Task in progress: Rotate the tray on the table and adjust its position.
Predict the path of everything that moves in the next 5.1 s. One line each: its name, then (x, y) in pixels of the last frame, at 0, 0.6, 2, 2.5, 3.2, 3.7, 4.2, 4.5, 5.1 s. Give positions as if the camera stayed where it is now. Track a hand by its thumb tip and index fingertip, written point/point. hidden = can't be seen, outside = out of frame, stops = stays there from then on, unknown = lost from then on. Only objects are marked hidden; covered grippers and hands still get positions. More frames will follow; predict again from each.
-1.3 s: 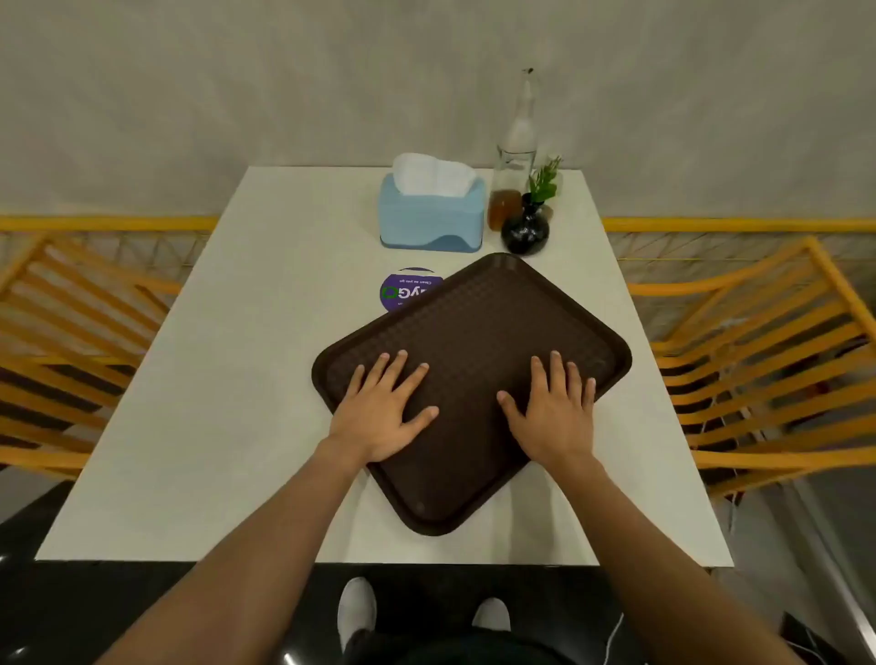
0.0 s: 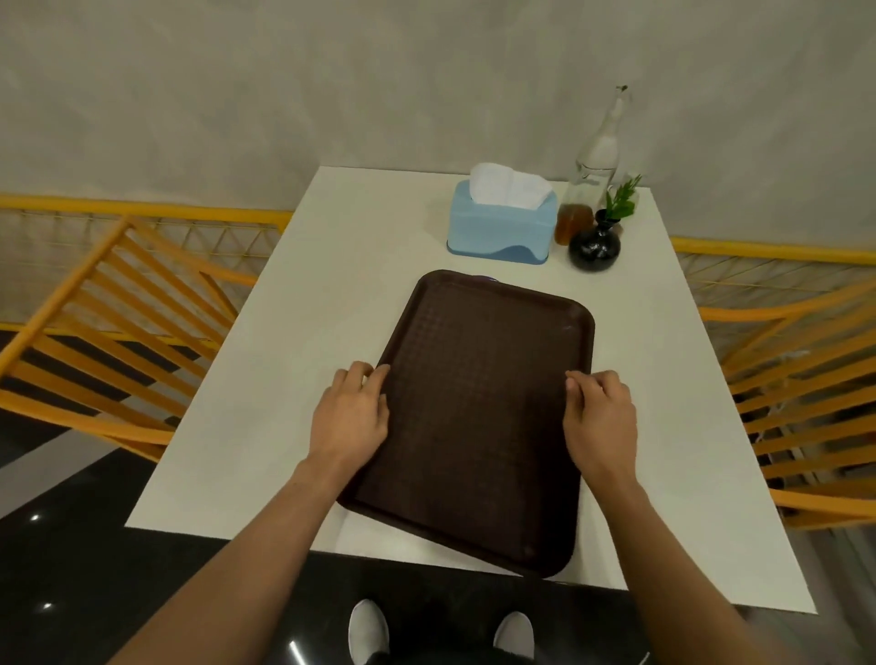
dark brown plastic tray: (483, 403) (453, 398) (336, 362) (348, 350) (341, 356) (351, 346) (350, 350) (351, 352) (344, 333)
left hand: (380, 398)/(381, 373) (341, 407)/(340, 369) (219, 371)/(219, 340) (233, 361)/(236, 331) (225, 381)/(227, 349) (237, 368)/(238, 336) (236, 370)/(238, 339) (238, 375)/(237, 341) (298, 333)/(294, 290)
right hand: (576, 385)/(575, 377) (541, 420)/(557, 394) (406, 366)/(423, 340) (408, 375)/(430, 348) (405, 392)/(426, 357) (412, 381)/(434, 347) (412, 385)/(434, 351) (411, 383)/(433, 350) (440, 346)/(468, 324)

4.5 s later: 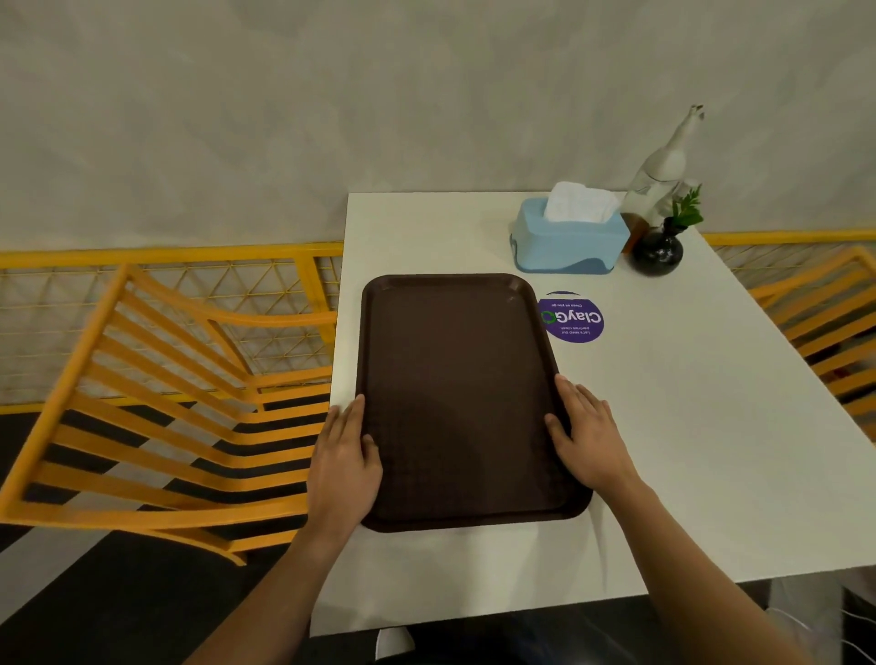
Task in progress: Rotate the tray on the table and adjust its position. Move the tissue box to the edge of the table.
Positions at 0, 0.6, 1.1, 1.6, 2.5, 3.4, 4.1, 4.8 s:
dark brown plastic tray: (461, 388) (450, 369) stops
light blue tissue box: (569, 234) (569, 234) (569, 234) (574, 233) (546, 216) (403, 211) (398, 207) (395, 189)
left hand: (368, 435)/(355, 397) (432, 378)/(418, 334) (546, 270)/(516, 234) (558, 256)/(509, 220) (526, 231)/(501, 213) (379, 225)/(356, 206) (378, 233)/(349, 206) (371, 219)/(347, 195)
right hand: (550, 412)/(560, 374) (582, 370)/(596, 344) (627, 274)/(650, 244) (600, 264)/(618, 230) (579, 242)/(591, 222) (433, 230)/(447, 215) (425, 224)/(438, 198) (424, 212)/(432, 199)

